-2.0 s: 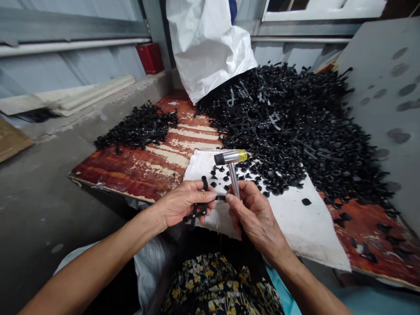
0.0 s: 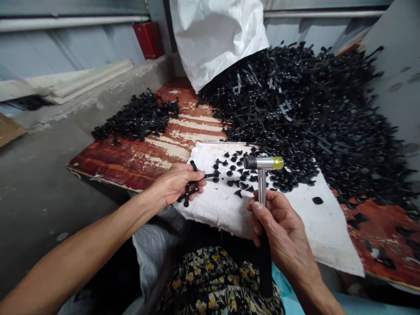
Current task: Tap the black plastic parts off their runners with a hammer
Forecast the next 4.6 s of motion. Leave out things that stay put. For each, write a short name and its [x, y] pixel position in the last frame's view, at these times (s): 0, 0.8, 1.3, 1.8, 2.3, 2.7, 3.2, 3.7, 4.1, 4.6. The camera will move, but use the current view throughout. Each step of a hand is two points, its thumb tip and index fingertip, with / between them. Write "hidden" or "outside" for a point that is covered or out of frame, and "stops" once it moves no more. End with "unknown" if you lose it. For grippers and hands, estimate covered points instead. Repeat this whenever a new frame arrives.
small hammer with yellow and black tips: [262, 198] [261, 200] [253, 194] [236, 185] [240, 184] [256, 180] [250, 179] [249, 181] [234, 175] [256, 183]
branched black plastic runner: [194, 181] [193, 180] [194, 180] [196, 177] [197, 177] [197, 176] [198, 177] [200, 169] [193, 188] [202, 177]
left hand: [204, 175]/[201, 179] [208, 175]/[200, 174] [207, 176]/[202, 176] [204, 175]/[202, 176] [205, 174]/[202, 176] [205, 173]/[202, 173] [206, 175]/[201, 175] [205, 169]/[200, 176] [198, 186]/[188, 197] [206, 176]/[196, 183]
right hand: [253, 199]/[255, 200] [252, 200]/[254, 201] [257, 206]/[246, 178] [257, 206]/[235, 177] [258, 206]/[235, 179] [263, 205]/[248, 171] [263, 203]/[246, 170] [265, 204]/[242, 175] [253, 192]/[229, 171] [264, 198]/[250, 171]

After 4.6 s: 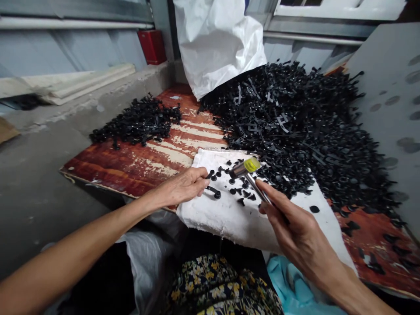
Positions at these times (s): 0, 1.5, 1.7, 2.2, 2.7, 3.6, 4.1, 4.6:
small hammer with yellow and black tips: [260, 192] [261, 199] [248, 183] [234, 179] [246, 172] [237, 179] [256, 178] [246, 184]
branched black plastic runner: [207, 185] [209, 184] [206, 185] [207, 185] [207, 186] [207, 185] [224, 180] [218, 186]
left hand: [211, 184]/[201, 191] [210, 182]/[201, 186] [209, 183]/[201, 188] [209, 183]/[201, 189] [208, 183]/[200, 187] [211, 185]/[202, 192] [213, 176]/[205, 164] [230, 177]/[221, 188]
right hand: [268, 207]/[254, 180] [270, 213]/[255, 188] [260, 200]/[244, 175] [253, 195]/[234, 170] [255, 193]/[240, 165] [249, 193]/[232, 170] [245, 179]/[242, 177] [241, 188]/[236, 187]

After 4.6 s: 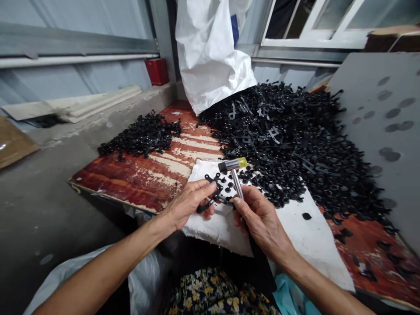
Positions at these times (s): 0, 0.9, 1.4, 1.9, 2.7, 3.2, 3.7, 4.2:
small hammer with yellow and black tips: [240, 192] [249, 197] [260, 209] [259, 209] [248, 197] [240, 183] [244, 181] [240, 181]
branched black plastic runner: [213, 194] [196, 198] [199, 198] [198, 198] [197, 197] [197, 195] [196, 195] [195, 191]
left hand: [224, 186]/[216, 196] [204, 184]/[200, 197] [209, 185]/[204, 197] [209, 186]/[204, 199] [209, 188]/[202, 198] [208, 189]/[202, 197] [209, 190]/[200, 197] [206, 189]/[202, 194]
right hand: [234, 195]/[231, 195] [254, 207]/[241, 188] [263, 217]/[253, 198] [261, 215]/[252, 198] [256, 210]/[242, 186] [252, 203]/[234, 174] [254, 200]/[238, 171] [252, 202]/[234, 176]

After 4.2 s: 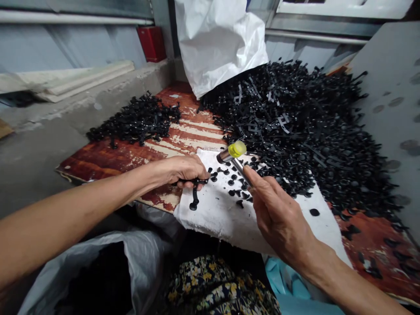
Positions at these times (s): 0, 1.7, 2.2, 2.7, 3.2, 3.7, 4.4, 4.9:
small hammer with yellow and black tips: [246, 174] [234, 180] [236, 172] [232, 171] [238, 191] [238, 183] stops
branched black plastic runner: [196, 183] [196, 186] [182, 187] [174, 186] [182, 194] [208, 193] [206, 194] [204, 182]
left hand: [207, 181]/[203, 186] [209, 181]/[204, 184] [203, 180]/[196, 183] [197, 177]/[190, 185] [203, 186]/[191, 195] [217, 192]/[209, 189] [210, 187]/[211, 196] [217, 183]/[207, 183]
right hand: [258, 196]/[240, 168] [254, 201]/[233, 177] [247, 188]/[232, 166] [243, 186]/[225, 167] [253, 209]/[234, 184] [228, 184]/[221, 170] [226, 185]/[221, 173] [230, 184]/[224, 173]

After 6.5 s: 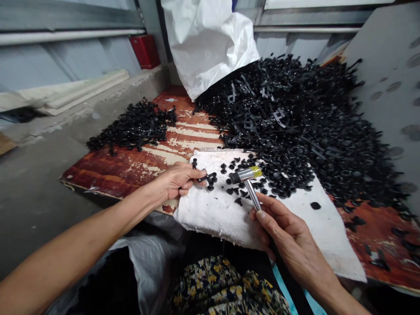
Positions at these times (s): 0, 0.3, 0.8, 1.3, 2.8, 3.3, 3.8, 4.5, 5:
small hammer with yellow and black tips: [255, 201] [255, 202] [240, 184] [256, 177] [308, 191] [323, 200] [334, 203] [336, 208] [337, 212]
branched black plastic runner: [200, 177] [200, 177] [200, 176] [201, 176] [157, 125] hidden hidden hidden hidden
branched black plastic runner: hidden hidden hidden hidden hidden hidden [286, 121] [305, 210] hidden
left hand: [206, 175]/[202, 179] [208, 176]/[200, 177] [208, 175]/[202, 176] [209, 175]/[203, 177] [160, 117]/[152, 122] [245, 152]/[247, 154] [280, 111]/[278, 112] [289, 202]/[285, 188] [367, 247]/[339, 244]
right hand: [256, 209]/[247, 197] [255, 208]/[247, 196] [254, 199]/[236, 175] [263, 196]/[248, 160] [312, 196]/[304, 176] [329, 200]/[320, 186] [344, 200]/[331, 187] [334, 205]/[336, 187] [339, 216]/[327, 190]

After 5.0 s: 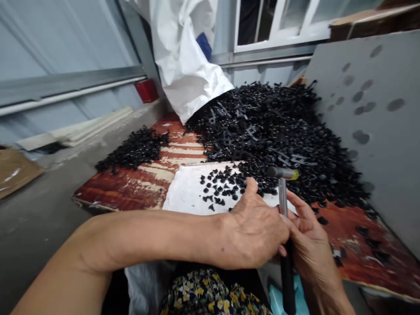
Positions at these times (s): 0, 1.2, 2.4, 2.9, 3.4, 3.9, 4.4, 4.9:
small hammer with yellow and black tips: [283, 210] [278, 209] [278, 209] [277, 209] [225, 212] [221, 206] [217, 202] [225, 202]
branched black plastic runner: hidden [190, 204] [184, 208] [184, 208] [184, 211] [186, 213] [186, 213] [183, 208]
left hand: [298, 236]/[274, 235] [199, 192]/[187, 202] [197, 193]/[184, 205] [196, 194]/[184, 206] [197, 195]/[183, 208] [195, 201]/[188, 212] [195, 201]/[185, 211] [194, 200]/[183, 205]
right hand: [278, 212]/[281, 193] [277, 211]/[280, 192] [276, 209]/[279, 191] [274, 208]/[278, 191] [237, 226]/[218, 200] [237, 226]/[215, 199] [235, 222]/[212, 194] [239, 223]/[219, 199]

